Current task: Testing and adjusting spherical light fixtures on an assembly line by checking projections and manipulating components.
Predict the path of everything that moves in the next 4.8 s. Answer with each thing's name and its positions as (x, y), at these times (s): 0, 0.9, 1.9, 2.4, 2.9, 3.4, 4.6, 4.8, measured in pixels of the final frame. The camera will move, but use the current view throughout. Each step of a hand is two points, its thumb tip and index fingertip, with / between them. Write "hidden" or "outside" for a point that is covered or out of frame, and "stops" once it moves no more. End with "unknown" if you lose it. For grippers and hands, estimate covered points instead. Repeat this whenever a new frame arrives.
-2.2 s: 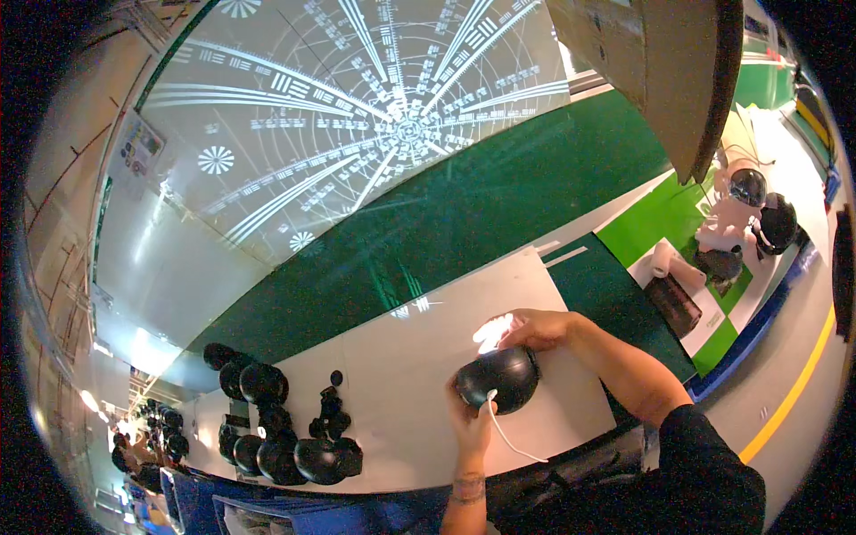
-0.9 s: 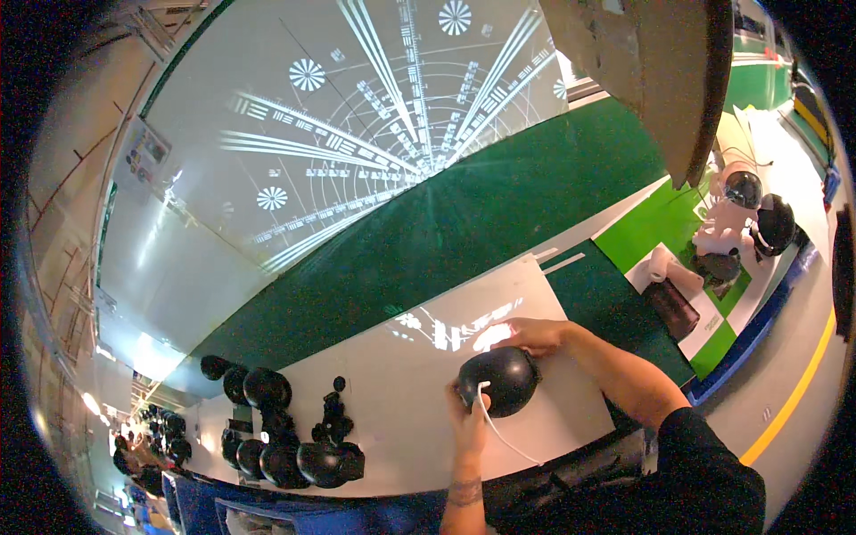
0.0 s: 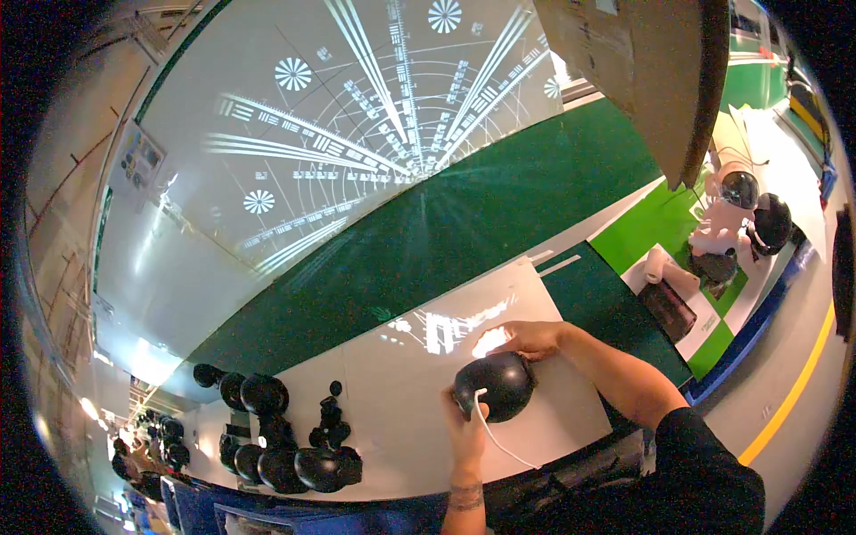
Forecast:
black spherical projector with white cable: (494, 387) (481, 391) (473, 393) (472, 392) (471, 393) (470, 395) (466, 400) (468, 389)
right hand: (491, 361)/(479, 354) (478, 363)/(469, 361) (469, 362)/(462, 362) (474, 363)/(462, 360) (473, 362)/(460, 360) (466, 363)/(451, 355) (465, 360)/(443, 344) (466, 350)/(453, 344)

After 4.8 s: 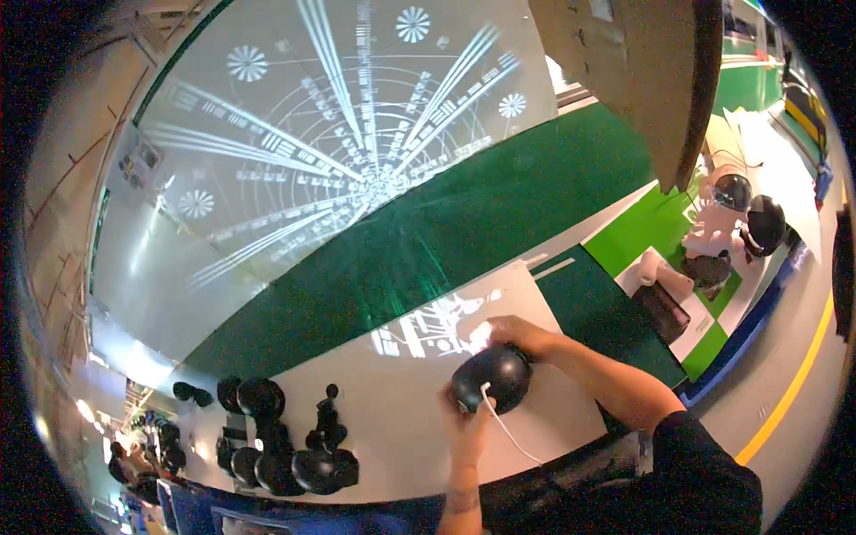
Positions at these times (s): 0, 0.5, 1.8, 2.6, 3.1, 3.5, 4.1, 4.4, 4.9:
black spherical projector with white cable: (491, 380) (476, 400) (488, 407) (489, 387) (496, 393) (498, 397) stops
left hand: (488, 398)/(458, 381) (462, 414)/(439, 396) (490, 432)/(445, 407) (495, 418)/(452, 380) (500, 425)/(457, 386) (504, 425)/(460, 389) stops
right hand: (487, 341)/(474, 336) (468, 363)/(468, 370) (528, 419)/(507, 370) (495, 349)/(489, 352) (495, 363)/(483, 364) (495, 364)/(482, 363) (494, 372)/(481, 362) (493, 370)/(484, 365) (496, 370)/(484, 368)

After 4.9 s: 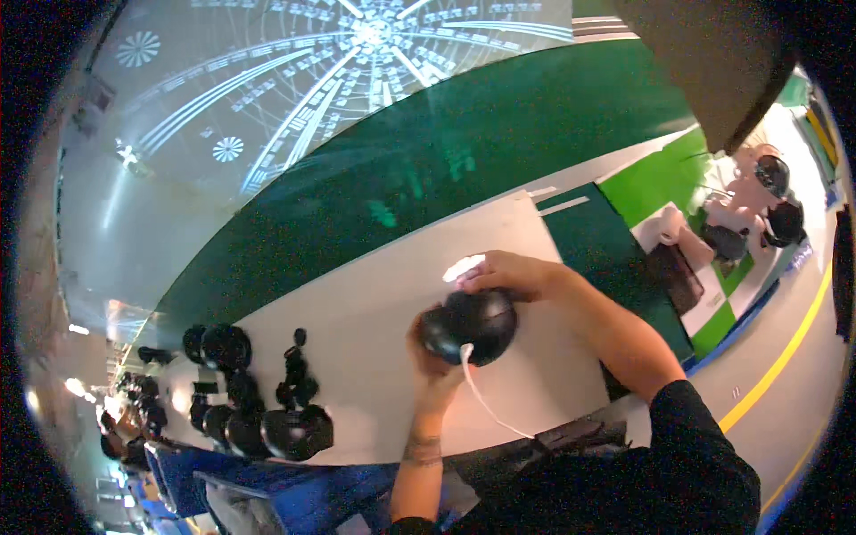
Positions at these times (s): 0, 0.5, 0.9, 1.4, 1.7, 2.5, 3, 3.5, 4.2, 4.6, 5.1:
black spherical projector with white cable: (468, 326) (480, 323) (490, 321) (494, 320) (497, 317) (489, 322) (490, 318) (516, 311) (517, 314) (518, 311) (522, 304)
left hand: (480, 361)/(427, 311) (485, 364)/(434, 308) (493, 360)/(443, 306) (500, 356)/(449, 305) (500, 350)/(449, 304) (494, 357)/(447, 309) (494, 352)/(448, 306) (520, 350)/(466, 298) (515, 359)/(459, 303) (521, 354)/(465, 303) (525, 346)/(469, 296)
right hand: (469, 289)/(452, 283) (478, 285)/(457, 274) (488, 281)/(465, 268) (493, 281)/(470, 269) (493, 283)/(475, 274) (483, 286)/(465, 277) (489, 281)/(466, 274) (527, 262)/(507, 254) (531, 251)/(511, 251) (521, 259)/(493, 255) (519, 248)/(493, 245)

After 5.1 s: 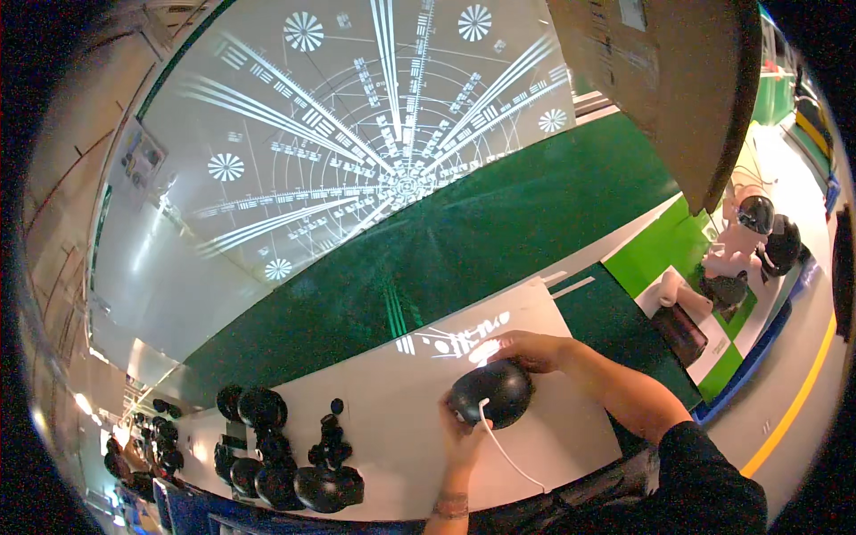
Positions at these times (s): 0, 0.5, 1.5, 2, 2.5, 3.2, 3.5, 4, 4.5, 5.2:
black spherical projector with white cable: (491, 395) (495, 393) (478, 403) (470, 409) (485, 403) stops
white slide tray with test pattern disc: hidden hidden (460, 411) (441, 424) hidden hidden hidden hidden hidden hidden
left hand: (491, 421)/(458, 389) (499, 418)/(459, 385) (489, 419)/(457, 387) (468, 425)/(442, 397) (481, 428)/(454, 395) (482, 438)/(450, 375) (482, 442)/(464, 376) (477, 433)/(470, 373) (489, 441)/(454, 376) (487, 445)/(454, 376)
right hand: (488, 360)/(473, 356) (494, 353)/(478, 355) (495, 353)/(486, 352) (495, 419)/(488, 367) (506, 427)/(495, 369) (514, 422)/(493, 388) (520, 423)/(495, 394) (523, 423)/(504, 392) (510, 436)/(484, 372) (504, 438)/(478, 358)

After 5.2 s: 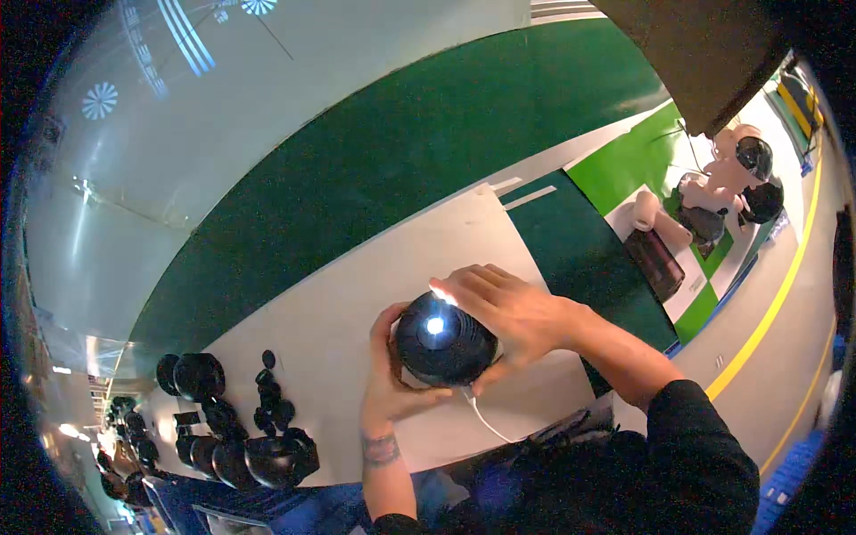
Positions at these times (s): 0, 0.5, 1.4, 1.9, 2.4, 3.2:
black spherical projector with white cable: (445, 340) (460, 331) (459, 322) (425, 366) stops
white slide tray with test pattern disc: hidden hidden (392, 362) (345, 370) stops
black round slide holder: hidden hidden hidden hidden (220, 427) (241, 406)
left hand: (458, 400)/(399, 303) (406, 347)/(416, 334) (375, 372)/(380, 366) (347, 389)/(328, 376) (211, 415)/(195, 409) (246, 417)/(215, 399)
right hand: (482, 390)/(437, 279) (469, 357)/(465, 267) (481, 342)/(462, 258) (452, 319)/(432, 232) (282, 350)/(260, 349) (288, 366)/(276, 361)

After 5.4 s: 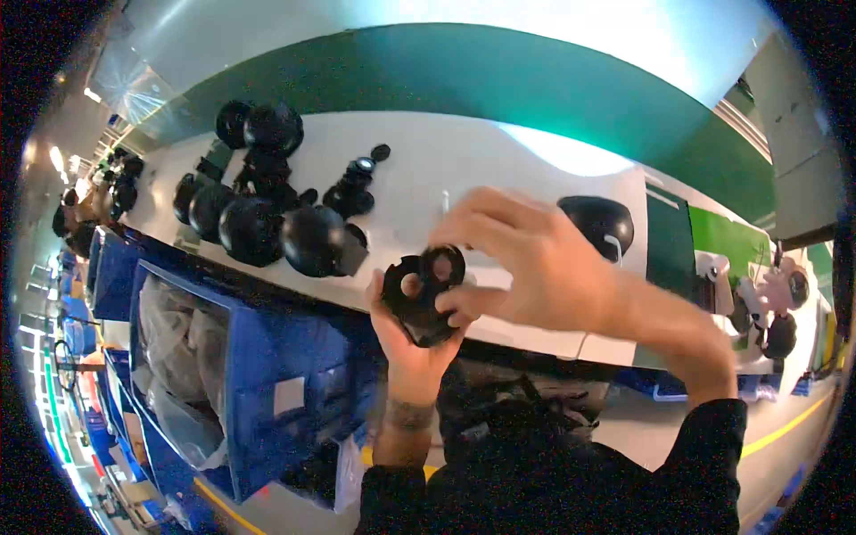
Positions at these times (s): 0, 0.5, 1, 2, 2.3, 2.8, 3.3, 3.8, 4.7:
black spherical projector with white cable: (595, 227) (595, 227) (595, 227) (598, 241) (596, 249) (581, 247) (574, 239) (550, 227) (567, 238)
black round slide holder: (421, 300) (473, 329) (479, 327) (520, 253) (520, 260) (536, 223) hidden hidden hidden
small black film disc: (443, 265) hidden hidden (543, 242) (539, 255) hidden hidden hidden hidden
left hand: (369, 275)/(417, 267) (424, 301)/(485, 282) (436, 296)/(491, 277) (536, 236)/(539, 232) (538, 216)/(540, 240) (533, 189)/(544, 202) (556, 241)/(537, 206) (519, 233)/(510, 210) (552, 240)/(527, 205)
right hand: (460, 294)/(446, 240) (483, 343)/(497, 294) (486, 341)/(505, 294) (606, 282)/(627, 211) (600, 293)/(623, 236) (596, 294)/(619, 234) (598, 269)/(611, 215) (562, 203)/(545, 185) (583, 208)/(566, 203)

